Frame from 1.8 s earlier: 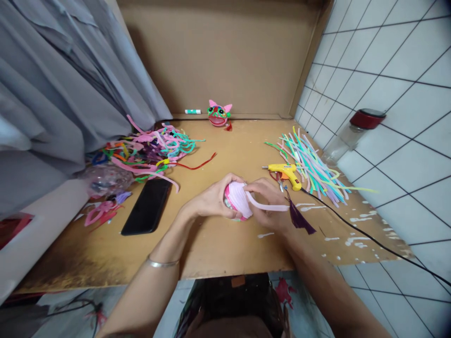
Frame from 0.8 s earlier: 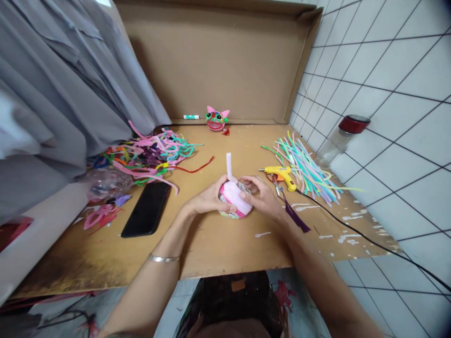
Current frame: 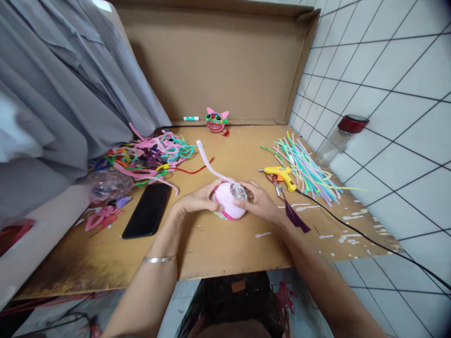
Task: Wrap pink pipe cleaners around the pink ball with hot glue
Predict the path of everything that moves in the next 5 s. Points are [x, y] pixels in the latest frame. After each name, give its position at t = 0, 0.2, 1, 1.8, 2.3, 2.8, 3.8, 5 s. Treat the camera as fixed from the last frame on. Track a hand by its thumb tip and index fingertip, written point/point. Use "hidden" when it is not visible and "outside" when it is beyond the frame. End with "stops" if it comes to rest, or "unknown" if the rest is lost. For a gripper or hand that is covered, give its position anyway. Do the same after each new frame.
pink wrapped ball: [230, 200] [230, 200] [231, 200] [232, 200] [233, 194] [234, 186] [231, 188] [232, 189]
light pink pipe cleaner: [209, 166] [209, 165] [212, 163] [210, 165] [205, 167] [215, 173] [207, 180] [211, 182]
yellow hot glue gun: [280, 174] [280, 174] [280, 174] [280, 174] [280, 174] [280, 171] [262, 168] [260, 170]
left hand: [224, 211]/[236, 186] [224, 211]/[235, 186] [223, 210]/[235, 187] [224, 209]/[236, 186] [229, 207]/[235, 180] [233, 200]/[234, 173] [230, 204]/[233, 174] [229, 204]/[234, 174]
right hand: [232, 203]/[234, 185] [232, 202]/[232, 186] [233, 201]/[235, 185] [234, 199]/[235, 185] [261, 175]/[261, 181] [275, 176]/[289, 176] [266, 176]/[269, 174] [266, 178]/[266, 174]

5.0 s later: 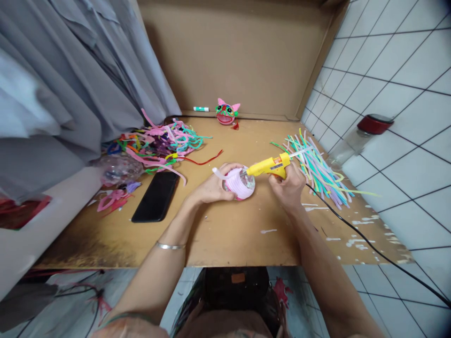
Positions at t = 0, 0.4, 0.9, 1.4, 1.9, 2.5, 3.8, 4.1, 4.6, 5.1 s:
light pink pipe cleaner: [220, 175] [221, 174] [222, 174] [222, 173] [222, 173] [223, 173] [224, 171] [229, 170] [251, 171] [280, 172]
yellow hot glue gun: [271, 166] [271, 166] [272, 166] [273, 166] [272, 166] [274, 164] [286, 158] [287, 164] [281, 169] [288, 169]
right hand: [275, 175]/[275, 171] [276, 175]/[277, 173] [277, 175]/[277, 172] [277, 175]/[278, 172] [277, 174]/[278, 173] [277, 174]/[277, 171] [277, 168]/[288, 169] [283, 169]/[296, 170] [272, 173]/[277, 159] [260, 175]/[253, 173]

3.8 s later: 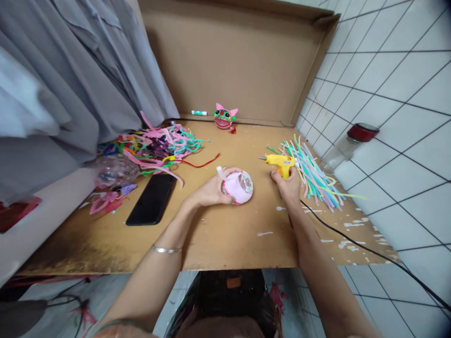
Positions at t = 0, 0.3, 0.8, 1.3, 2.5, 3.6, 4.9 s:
light pink pipe cleaner: [221, 174] [226, 173] [248, 174] [276, 175] [273, 183] [269, 188] [269, 191]
yellow hot glue gun: [281, 162] [283, 168] [277, 173] [284, 173] stops
right hand: [273, 171]/[283, 172] [279, 173]/[291, 174] [268, 177]/[273, 162] [257, 178]/[251, 176] [251, 186]/[249, 188] [249, 188]/[247, 191] [249, 189]/[246, 191]

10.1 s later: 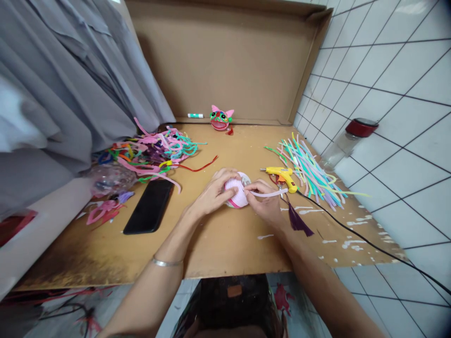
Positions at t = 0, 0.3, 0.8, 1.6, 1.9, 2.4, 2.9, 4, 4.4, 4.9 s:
light pink pipe cleaner: [267, 194] [267, 194] [267, 194] [267, 194] [267, 194] [268, 194] [268, 195] [267, 198] [264, 200] [253, 202]
left hand: [237, 189]/[240, 182] [237, 189]/[239, 177] [237, 189]/[240, 181] [238, 189]/[242, 176] [237, 189]/[240, 179] [240, 192]/[241, 181] [247, 210]/[243, 180] [245, 202]/[245, 180] stops

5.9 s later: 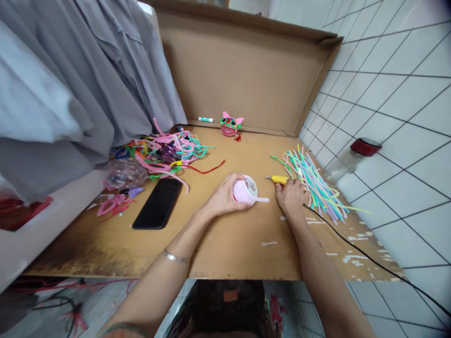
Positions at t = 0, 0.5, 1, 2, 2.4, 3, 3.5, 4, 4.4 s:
light pink pipe cleaner: [260, 199] [245, 182] [241, 176] [243, 178] stops
yellow hot glue gun: [284, 181] [286, 182] [281, 170] [272, 176] stops
right hand: [280, 183]/[288, 182] [277, 185]/[293, 188] [280, 180]/[288, 172] [273, 183]/[278, 177] stops

